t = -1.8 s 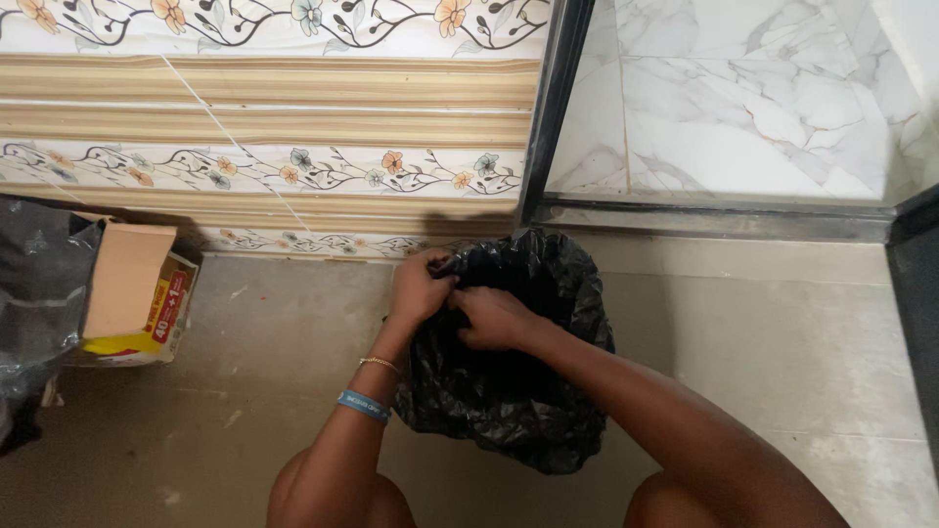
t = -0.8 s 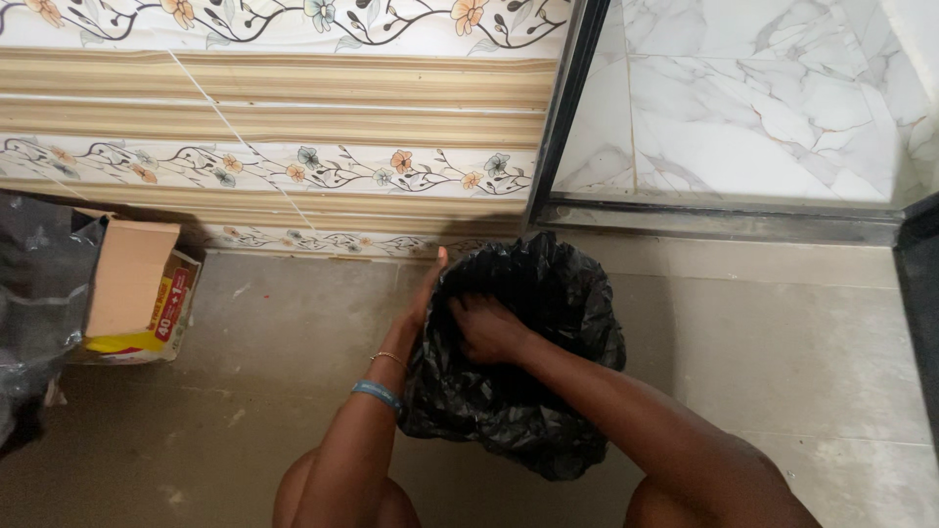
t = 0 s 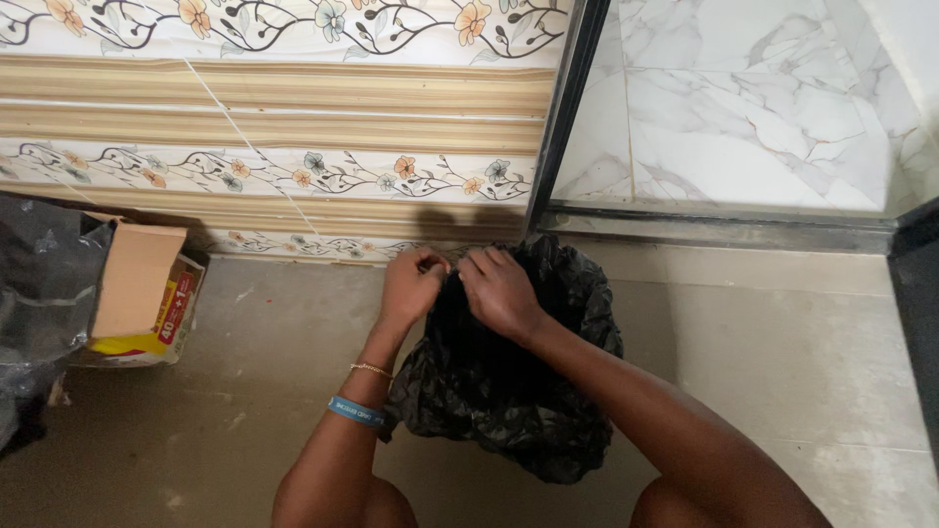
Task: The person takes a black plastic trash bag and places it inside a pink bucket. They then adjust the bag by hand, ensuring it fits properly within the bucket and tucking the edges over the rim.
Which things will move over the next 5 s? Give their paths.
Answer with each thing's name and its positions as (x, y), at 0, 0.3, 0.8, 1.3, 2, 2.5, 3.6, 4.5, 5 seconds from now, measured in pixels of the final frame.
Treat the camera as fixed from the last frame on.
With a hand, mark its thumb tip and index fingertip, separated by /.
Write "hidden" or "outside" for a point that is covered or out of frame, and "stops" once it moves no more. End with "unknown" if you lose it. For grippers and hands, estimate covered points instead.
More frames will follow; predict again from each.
left hand: (442, 264)/(443, 265) (461, 270)/(458, 261) (471, 266)/(471, 258) (471, 270)/(467, 265) (461, 262)/(461, 253) (462, 264)/(457, 254) (464, 252)/(453, 251) (475, 287)/(470, 269) (495, 297)/(491, 257)
right hand: (461, 280)/(463, 269) (476, 265)/(473, 257) (484, 265)/(476, 255) (512, 251)/(514, 255) (536, 247)/(545, 251) (526, 252)/(534, 251) (517, 268)/(502, 257) (517, 273)/(506, 257) (505, 280)/(498, 267)

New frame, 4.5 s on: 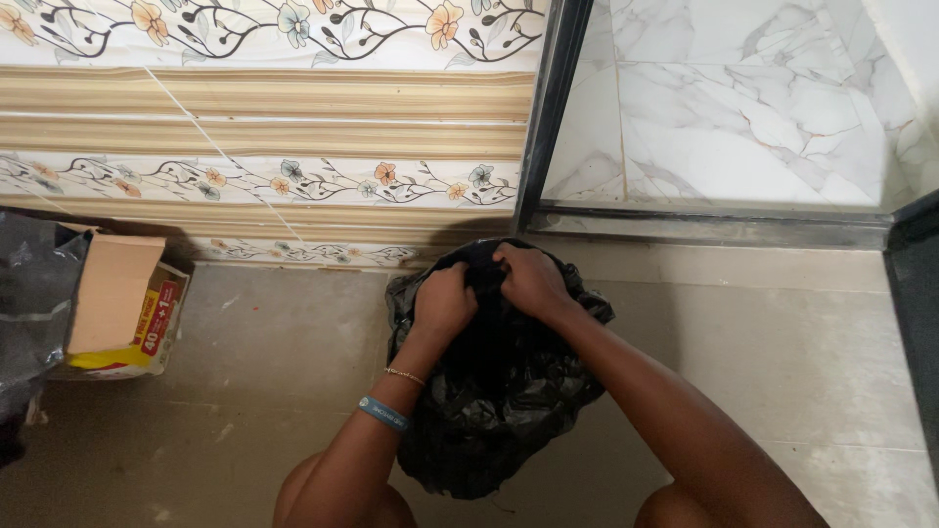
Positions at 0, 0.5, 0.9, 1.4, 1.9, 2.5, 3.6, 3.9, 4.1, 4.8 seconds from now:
left hand: (468, 288)/(463, 270) (488, 299)/(483, 258) (477, 291)/(470, 268) (463, 305)/(462, 290) (478, 287)/(486, 277) (468, 277)/(476, 259) (446, 253)/(444, 246) (436, 284)/(420, 275) (433, 272)/(419, 263) (474, 265)/(480, 239)
right hand: (510, 274)/(499, 258) (498, 281)/(490, 269) (513, 275)/(492, 262) (512, 284)/(496, 271) (500, 276)/(496, 274) (511, 263)/(500, 257) (513, 266)/(505, 253) (528, 250)/(534, 247) (546, 258)/(551, 251) (501, 251)/(500, 242)

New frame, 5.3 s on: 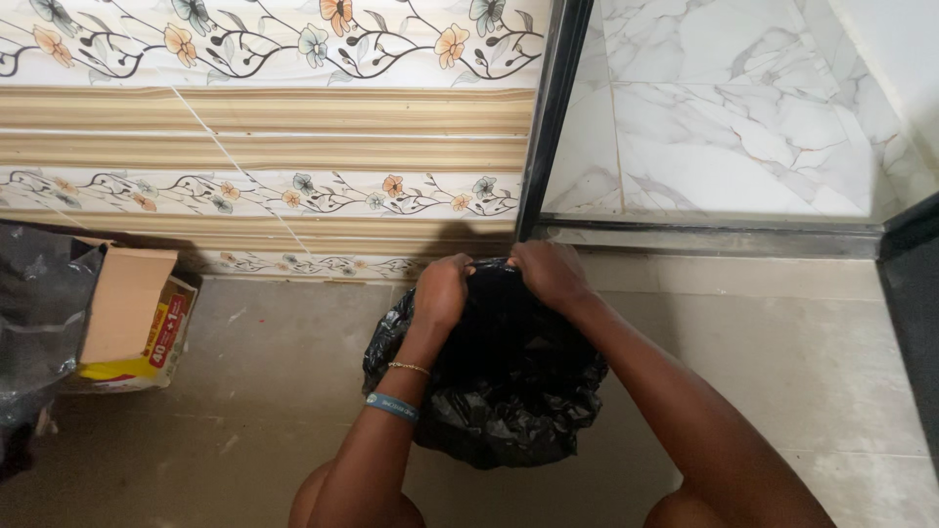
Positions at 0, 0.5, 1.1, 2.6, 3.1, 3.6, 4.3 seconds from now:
black plastic trash bag: (490, 365) (490, 361) (504, 353) stops
left hand: (471, 265)/(472, 263) (470, 265)/(469, 262) (451, 264)/(440, 249) (494, 279)/(498, 258) (492, 280)/(504, 256) (489, 286)/(507, 259) (486, 279)/(503, 256)
right hand: (510, 258)/(519, 262) (528, 275)/(534, 265) (569, 304)/(575, 300) (528, 301)/(529, 300) (511, 304)/(500, 296) (518, 341)/(516, 336) (497, 303)/(497, 302)

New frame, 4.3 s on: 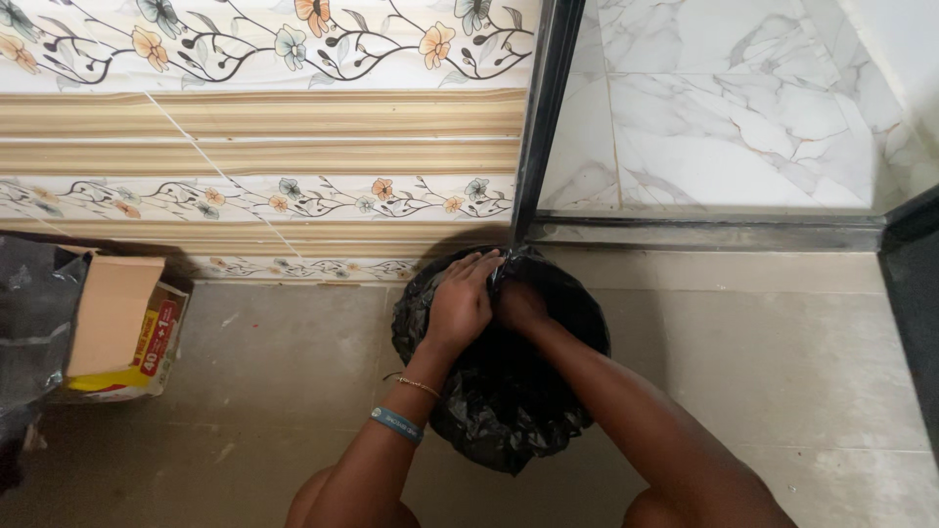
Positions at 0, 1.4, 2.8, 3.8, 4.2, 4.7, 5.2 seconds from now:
left hand: (481, 283)/(498, 259) (483, 290)/(497, 266) (479, 273)/(479, 263) (481, 270)/(478, 252) (482, 261)/(488, 256) (492, 252)/(492, 245) (480, 231)/(460, 250)
right hand: (493, 303)/(494, 302) (493, 359)/(492, 358) (496, 270)/(501, 258) (496, 327)/(490, 307) (487, 321)/(486, 307) (508, 324)/(496, 312) (500, 323)/(498, 306)

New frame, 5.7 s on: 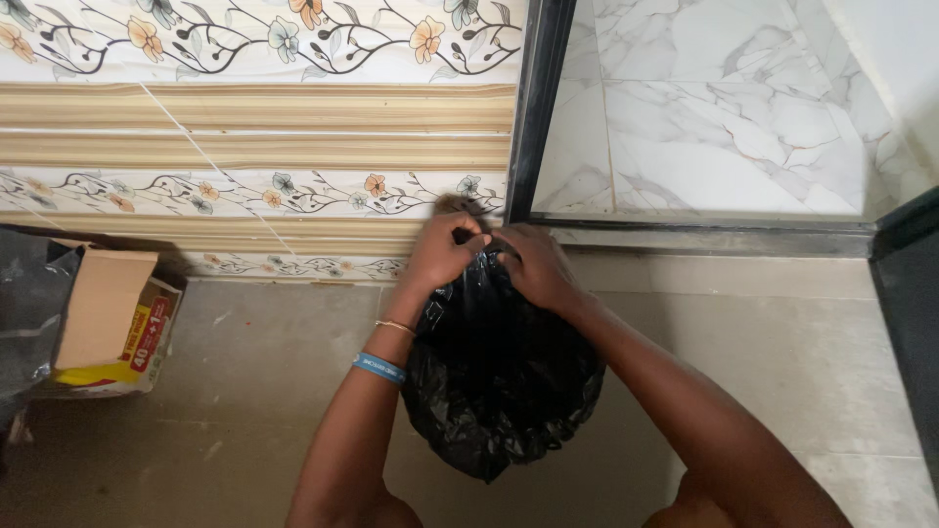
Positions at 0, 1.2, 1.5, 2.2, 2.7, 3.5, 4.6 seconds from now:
left hand: (490, 242)/(478, 239) (451, 249)/(432, 263) (447, 243)/(436, 253) (466, 281)/(469, 267) (453, 286)/(460, 270) (483, 295)/(471, 264) (481, 293)/(483, 266)
right hand: (502, 258)/(496, 237) (523, 294)/(529, 273) (517, 264)/(540, 267) (555, 302)/(555, 299) (507, 287)/(504, 257) (508, 273)/(505, 274) (515, 267)/(513, 273)

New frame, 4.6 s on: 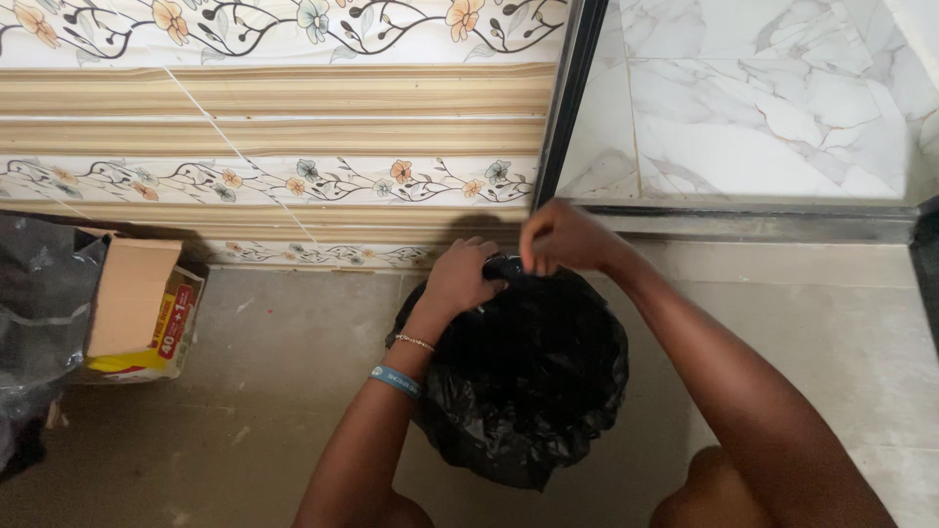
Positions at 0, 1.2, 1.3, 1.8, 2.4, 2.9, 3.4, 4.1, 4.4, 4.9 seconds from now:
left hand: (494, 284)/(496, 257) (474, 266)/(449, 253) (469, 286)/(446, 270) (484, 253)/(478, 246) (482, 244)/(478, 242) (479, 259)/(481, 237) (453, 292)/(450, 262) (481, 285)/(459, 260) (451, 289)/(458, 271) (470, 299)/(462, 264)
right hand: (529, 258)/(527, 264) (515, 283)/(484, 269) (515, 283)/(482, 271) (498, 312)/(511, 297) (509, 307)/(512, 308) (491, 274)/(494, 276) (487, 248)/(503, 254) (505, 267)/(492, 247) (518, 267)/(517, 254) (518, 271)/(526, 261)

